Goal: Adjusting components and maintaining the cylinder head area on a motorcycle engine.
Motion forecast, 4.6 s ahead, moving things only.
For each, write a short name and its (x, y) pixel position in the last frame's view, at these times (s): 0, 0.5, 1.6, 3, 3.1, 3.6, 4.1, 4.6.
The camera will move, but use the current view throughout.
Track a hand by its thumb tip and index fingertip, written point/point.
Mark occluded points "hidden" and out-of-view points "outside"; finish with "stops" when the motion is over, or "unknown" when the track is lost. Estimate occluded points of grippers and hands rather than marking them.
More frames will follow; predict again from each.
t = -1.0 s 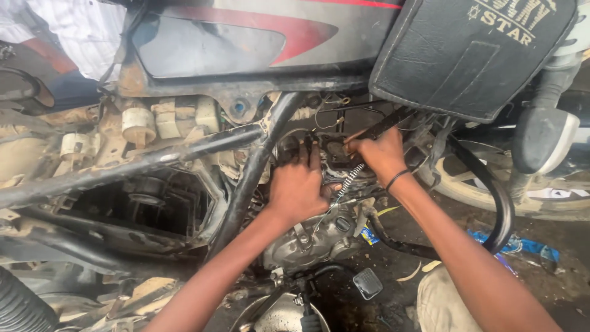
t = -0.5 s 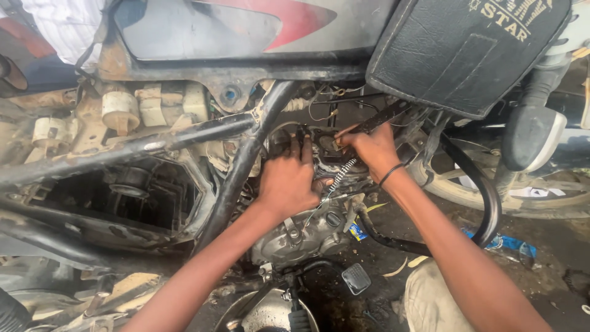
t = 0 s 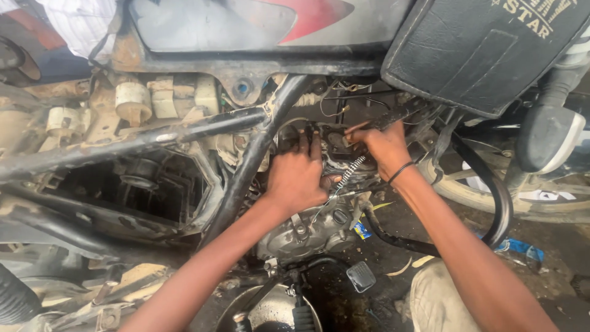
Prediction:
flat metal hacksaw blade: (381, 123) (381, 119) (382, 119) (380, 120) (380, 118) (382, 119) (382, 123) (409, 167)
left hand: (332, 182)/(310, 129) (335, 181)/(309, 129) (329, 180)/(308, 129) (332, 180)/(306, 129) (331, 181)/(306, 129) (329, 180)/(307, 128) (332, 181)/(307, 129) (351, 165)/(346, 153)
right hand: (355, 137)/(351, 127) (350, 135)/(347, 128) (351, 138)/(349, 126) (349, 140)/(347, 128) (345, 139)/(345, 127) (345, 139)/(344, 127) (345, 129)/(344, 121) (360, 173)/(360, 157)

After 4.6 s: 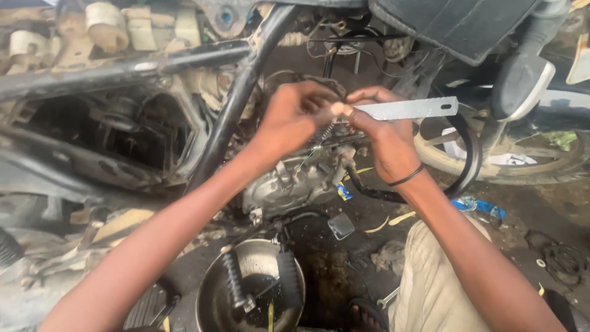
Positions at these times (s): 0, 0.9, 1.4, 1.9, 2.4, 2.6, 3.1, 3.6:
flat metal hacksaw blade: (398, 110) (394, 166) (401, 160) (415, 161) (400, 161) (398, 159) (415, 157) (416, 125)
left hand: (342, 109)/(336, 100) (342, 184)/(342, 186) (328, 177)/(331, 177) (324, 170)/(326, 172) (333, 175)/(338, 173) (339, 171)/(339, 178) (321, 153)/(315, 167) (322, 192)/(329, 184)
right hand: (351, 116)/(351, 100) (352, 173)/(356, 171) (359, 166)/(364, 166) (367, 160)/(372, 160) (358, 169)/(365, 168) (355, 168)/(360, 164) (371, 152)/(371, 144) (371, 119)/(371, 107)

